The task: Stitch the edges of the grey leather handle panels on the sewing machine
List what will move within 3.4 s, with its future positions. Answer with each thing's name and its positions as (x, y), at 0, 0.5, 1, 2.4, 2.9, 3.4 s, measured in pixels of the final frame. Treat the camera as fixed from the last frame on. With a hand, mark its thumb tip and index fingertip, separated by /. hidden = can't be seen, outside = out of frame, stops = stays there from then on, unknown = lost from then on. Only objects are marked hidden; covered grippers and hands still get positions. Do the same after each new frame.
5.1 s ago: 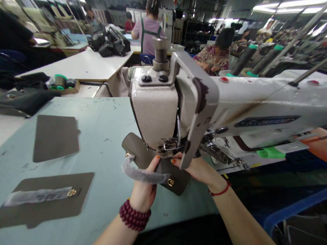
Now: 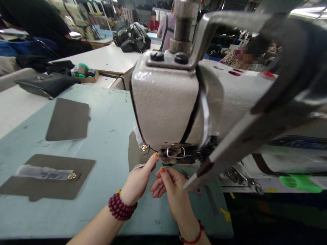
grey leather panel with wrapped handle: (141, 148) (139, 153) (131, 161) (121, 163) (123, 160) (134, 152)
right hand: (162, 166)/(155, 178) (162, 161)/(154, 172) (159, 162)/(161, 177) (164, 173)/(154, 185) (164, 160)/(155, 173) (162, 155)/(155, 170)

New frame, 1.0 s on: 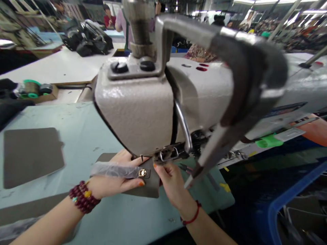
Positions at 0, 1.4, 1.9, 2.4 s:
grey leather panel with wrapped handle: (128, 174) (117, 179) (118, 177) (128, 164)
right hand: (156, 164)/(162, 178) (164, 173)/(158, 188) (161, 161)/(155, 176) (158, 157)/(155, 174)

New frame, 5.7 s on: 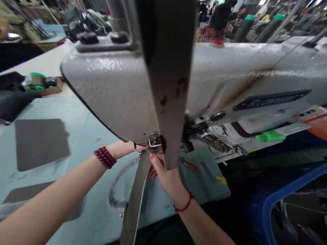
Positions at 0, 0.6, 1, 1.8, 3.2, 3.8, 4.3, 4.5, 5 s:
grey leather panel with wrapped handle: (136, 194) (134, 198) (141, 198) (159, 191) (120, 206) (111, 189) (141, 126) stops
grey leather panel with wrapped handle: (36, 197) (36, 197) (36, 197) (36, 197) (36, 197) (36, 197) (59, 206) (115, 216) (168, 239)
left hand: (137, 149)/(141, 144) (153, 148)/(151, 146) (155, 146)/(152, 143) unknown
right hand: (151, 155)/(149, 167) (152, 154)/(157, 168) (154, 154)/(160, 167) (159, 159)/(170, 169) unknown

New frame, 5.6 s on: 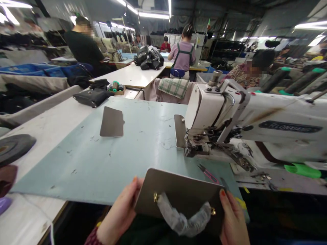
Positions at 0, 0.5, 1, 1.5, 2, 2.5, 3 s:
grey leather panel with wrapped handle: (183, 204) (164, 146) (171, 139) (172, 141) (171, 140) (167, 141) (165, 145)
left hand: (140, 179)/(154, 186) (166, 150)/(165, 148) (178, 137)/(177, 134) (175, 150)/(172, 153) (175, 149)/(172, 151) (172, 148)/(172, 151) (176, 154)/(175, 161)
right hand: (220, 188)/(217, 186) (183, 162)/(180, 173) (187, 151)/(181, 161) (185, 151)/(178, 160) (185, 149)/(177, 158) (183, 148)/(174, 158) (184, 149)/(179, 161)

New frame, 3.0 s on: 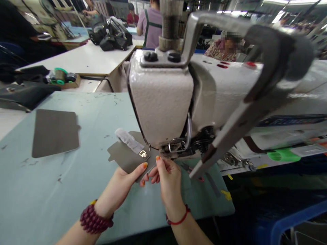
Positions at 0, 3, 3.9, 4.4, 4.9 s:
grey leather panel with wrapped handle: (134, 152) (144, 174) (121, 173) (125, 168) (125, 169)
left hand: (148, 165)/(147, 174) (145, 204)/(144, 183) (153, 167)/(154, 154) (153, 164)/(150, 157) (154, 164)/(152, 155)
right hand: (158, 156)/(154, 172) (180, 170)/(172, 168) (165, 162)/(161, 176) (172, 162)/(162, 169) (166, 170)/(159, 174)

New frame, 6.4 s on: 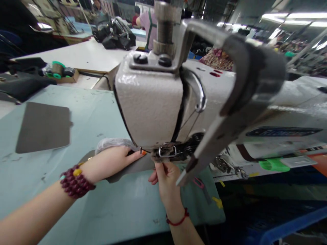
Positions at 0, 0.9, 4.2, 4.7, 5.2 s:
grey leather panel with wrapped handle: (117, 163) (123, 166) (130, 205) (152, 207) (152, 213)
right hand: (156, 157)/(152, 178) (162, 162)/(156, 175) (152, 164)/(156, 178) (157, 173)/(166, 188) (159, 196)/(156, 209)

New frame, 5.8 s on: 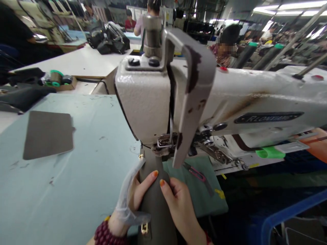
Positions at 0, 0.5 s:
grey leather panel with wrapped handle: (155, 194) (153, 184)
left hand: (154, 172)/(154, 158) (156, 157)/(158, 148)
right hand: (162, 180)/(162, 195) (160, 165)/(160, 179)

